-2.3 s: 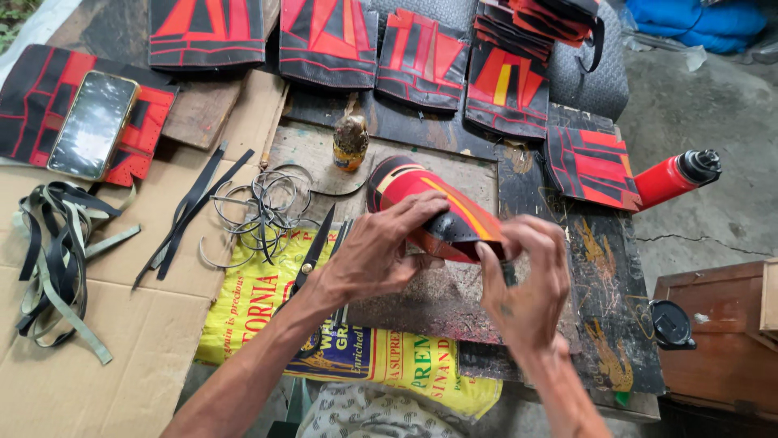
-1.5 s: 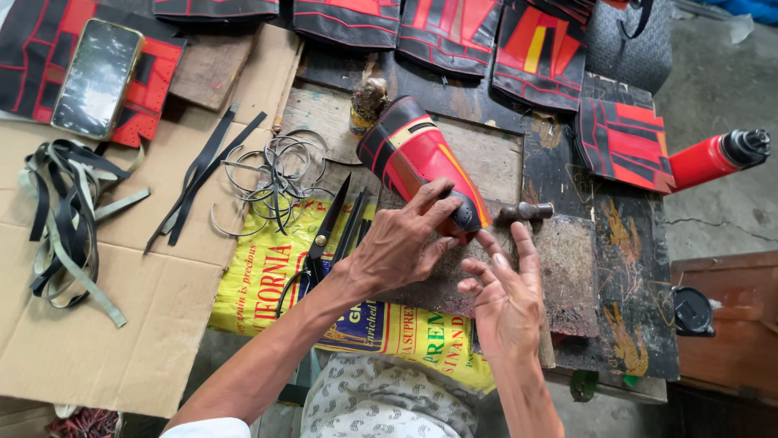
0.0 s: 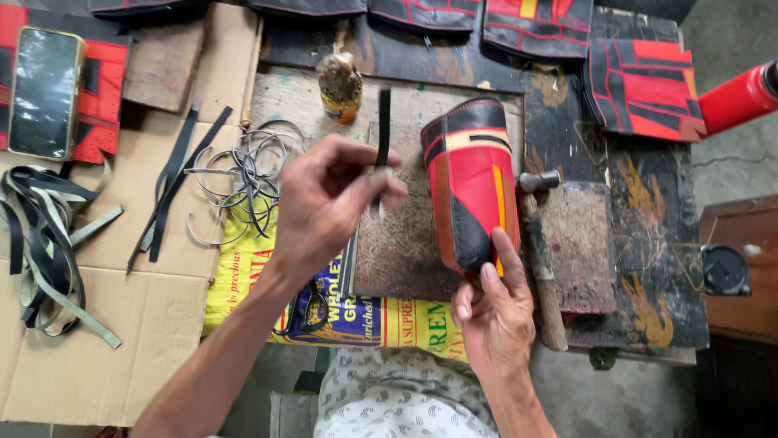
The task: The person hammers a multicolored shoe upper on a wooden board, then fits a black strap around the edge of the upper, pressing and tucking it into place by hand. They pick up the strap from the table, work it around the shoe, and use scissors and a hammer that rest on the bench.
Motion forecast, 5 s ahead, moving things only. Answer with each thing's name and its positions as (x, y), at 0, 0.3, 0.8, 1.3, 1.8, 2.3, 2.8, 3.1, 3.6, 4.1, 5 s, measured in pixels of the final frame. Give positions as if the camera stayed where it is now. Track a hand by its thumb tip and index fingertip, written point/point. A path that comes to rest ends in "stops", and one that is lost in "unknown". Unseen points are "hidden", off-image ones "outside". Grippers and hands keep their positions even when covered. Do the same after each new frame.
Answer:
red and black patchwork leather upper: (472, 185) (470, 181) (466, 186) (461, 184) (460, 185) (460, 186) (464, 182) (469, 178) (469, 177) (478, 168) (486, 163)
short black strap: (384, 140) (419, 250) (425, 263) (426, 264) (425, 267) (426, 270) (429, 270) (441, 272) (450, 263) (477, 248) (517, 231)
left hand: (376, 182)/(370, 163) (407, 272)/(414, 254) (412, 271)/(414, 267) (417, 268)/(416, 265) (414, 268)/(414, 265) (415, 270)/(413, 268) (420, 285)/(418, 282) (428, 296)/(426, 294) (430, 284)/(433, 282) (460, 266)/(460, 265) (499, 239)/(497, 240)
right hand: (491, 272)/(500, 234) (481, 263)/(487, 226) (449, 264)/(458, 232) (439, 268)/(445, 235) (440, 270)/(443, 237) (442, 267)/(444, 239) (447, 255)/(456, 234) (464, 248)/(476, 229) (488, 242)/(495, 228) (510, 229)/(523, 208) (554, 222)/(557, 203)

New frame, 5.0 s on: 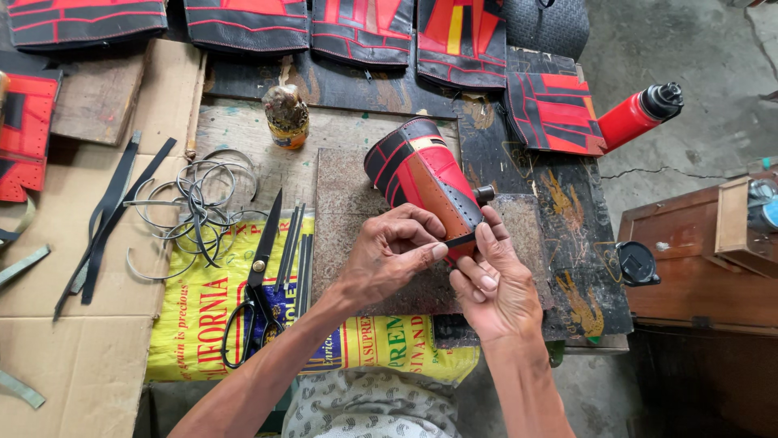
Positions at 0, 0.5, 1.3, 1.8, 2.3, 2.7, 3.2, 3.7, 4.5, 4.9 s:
red and black patchwork leather upper: (425, 183) (429, 184) (436, 184) (443, 187) (443, 186) (444, 186) (446, 190) (416, 197) (394, 236) (398, 240)
short black strap: (457, 242) (463, 243) (471, 235) (470, 232) (473, 231) (469, 229) (437, 233) (421, 250) (368, 304) (367, 304)
left hand: (442, 251)/(440, 252) (447, 255)/(445, 253) (456, 245)/(449, 238) (452, 238)/(438, 234) (457, 234)/(447, 227) (460, 231)/(449, 225) (424, 183)/(409, 171) (375, 188)/(352, 174) (339, 229)/(317, 206) (343, 233)/(323, 208)
right hand: (488, 232)/(489, 214) (497, 225)/(499, 216) (503, 220)/(509, 212) (515, 220)/(518, 219) (517, 221)/(518, 220) (485, 225)/(516, 206) (458, 233)/(504, 208) (481, 251)/(491, 219) (440, 294)/(440, 285) (432, 306)/(446, 292)

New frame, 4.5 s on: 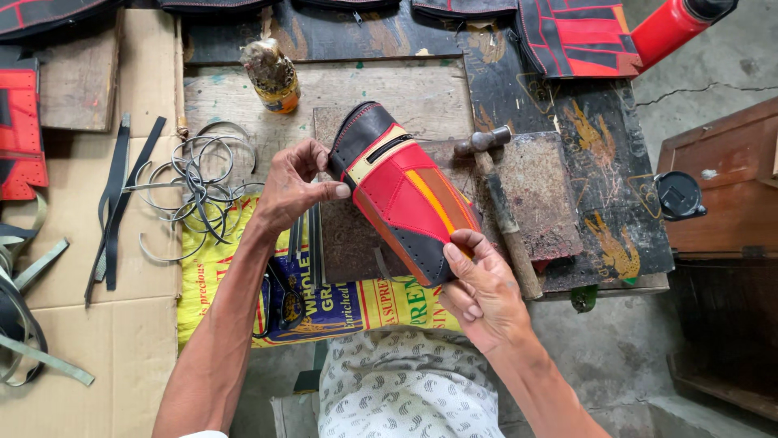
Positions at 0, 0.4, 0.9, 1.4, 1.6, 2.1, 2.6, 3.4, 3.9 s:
red and black patchwork leather upper: (404, 192) (409, 197) (408, 180) (410, 193) (432, 159) (445, 148) (444, 145) (427, 147) (424, 148)
short black strap: (384, 265) (383, 265) (406, 262) (436, 217) (446, 181) (445, 177) (450, 177) (427, 176) (426, 177)
large black scissors: (274, 286) (274, 286) (274, 286) (274, 286) (274, 286) (274, 286) (260, 243) (369, 294) (380, 287)
left hand: (347, 192)/(321, 170) (352, 195)/(327, 171) (353, 167)/(326, 161) (363, 144)/(340, 147) (396, 67)/(359, 26) (294, 307)/(271, 308) (287, 289)/(272, 292) (361, 365)/(356, 312) (369, 356)/(370, 320)
right hand: (457, 249)/(457, 239) (450, 261)/(464, 246) (455, 262)/(471, 208) (504, 186)/(507, 169) (532, 170)/(531, 169) (532, 191)/(521, 207) (530, 189)/(520, 201) (509, 197)/(489, 202) (505, 204)/(477, 206)

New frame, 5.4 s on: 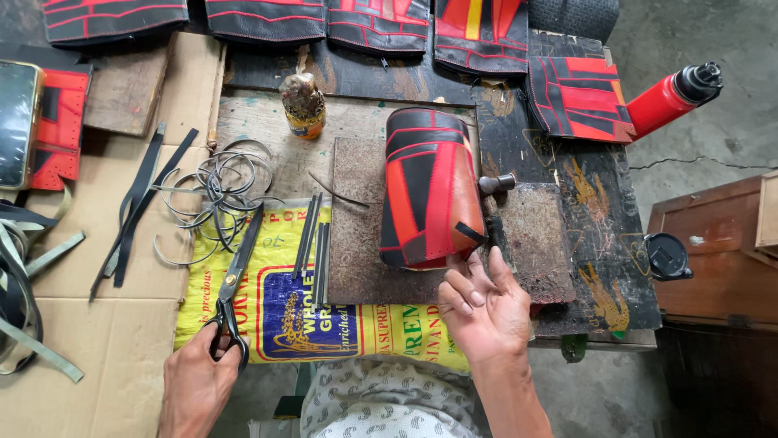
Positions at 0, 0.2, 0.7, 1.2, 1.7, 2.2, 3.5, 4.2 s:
red and black patchwork leather upper: (430, 189) (414, 187) (432, 195) (413, 275) (404, 286) (406, 286) (409, 266) (413, 216)
left hand: (240, 338)/(227, 335) (271, 315)/(251, 282) (409, 217)/(396, 135) (423, 239)/(428, 188) (407, 229)/(420, 200) (417, 226)/(425, 199) (421, 211)/(430, 172) (403, 261)/(407, 182)
right hand: (499, 250)/(475, 242) (479, 249)/(461, 231) (536, 257)/(500, 198) (457, 224)/(441, 181) (442, 233)/(426, 191) (440, 228)/(424, 192) (439, 213)/(429, 165) (440, 264)/(454, 172)

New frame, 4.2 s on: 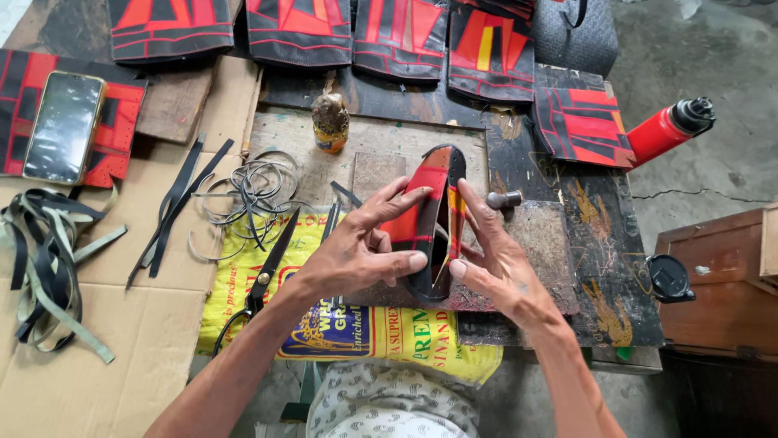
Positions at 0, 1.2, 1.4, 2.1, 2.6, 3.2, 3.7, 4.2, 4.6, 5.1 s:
red and black patchwork leather upper: (428, 223) (424, 234) (422, 243) stops
left hand: (419, 262)/(424, 192) (416, 301)/(418, 211) (411, 312)/(414, 223) (412, 301)/(411, 231) (417, 310)/(413, 233) (420, 316)/(413, 235) (415, 288)/(413, 226) (418, 291)/(414, 225) (416, 273)/(415, 221) (420, 269)/(414, 220)
right hand: (452, 267)/(466, 185) (435, 303)/(460, 198) (431, 314)/(458, 209) (432, 301)/(455, 215) (436, 302)/(458, 218) (434, 311)/(456, 219) (437, 289)/(456, 213) (435, 286)/(455, 212) (442, 280)/(454, 213) (437, 272)/(453, 208)

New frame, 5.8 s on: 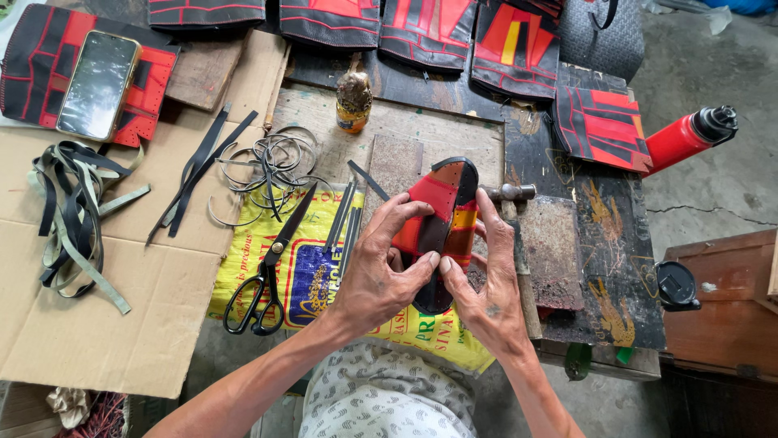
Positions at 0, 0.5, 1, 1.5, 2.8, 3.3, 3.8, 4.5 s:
red and black patchwork leather upper: (439, 231) (438, 229) (437, 230) (437, 233) (438, 244) (439, 247) stops
left hand: (433, 255)/(429, 209) (434, 246)/(432, 203) (434, 247)/(430, 208) (433, 249)/(428, 215) (438, 244)/(427, 224) (436, 242)/(419, 228) (439, 214)/(434, 191) (442, 217)/(428, 216)
right hand: (446, 264)/(486, 194) (440, 264)/(481, 190) (455, 244)/(474, 190) (448, 247)/(476, 191) (450, 244)/(474, 198) (449, 244)/(474, 202) (450, 246)/(472, 202) (455, 227)/(472, 204)

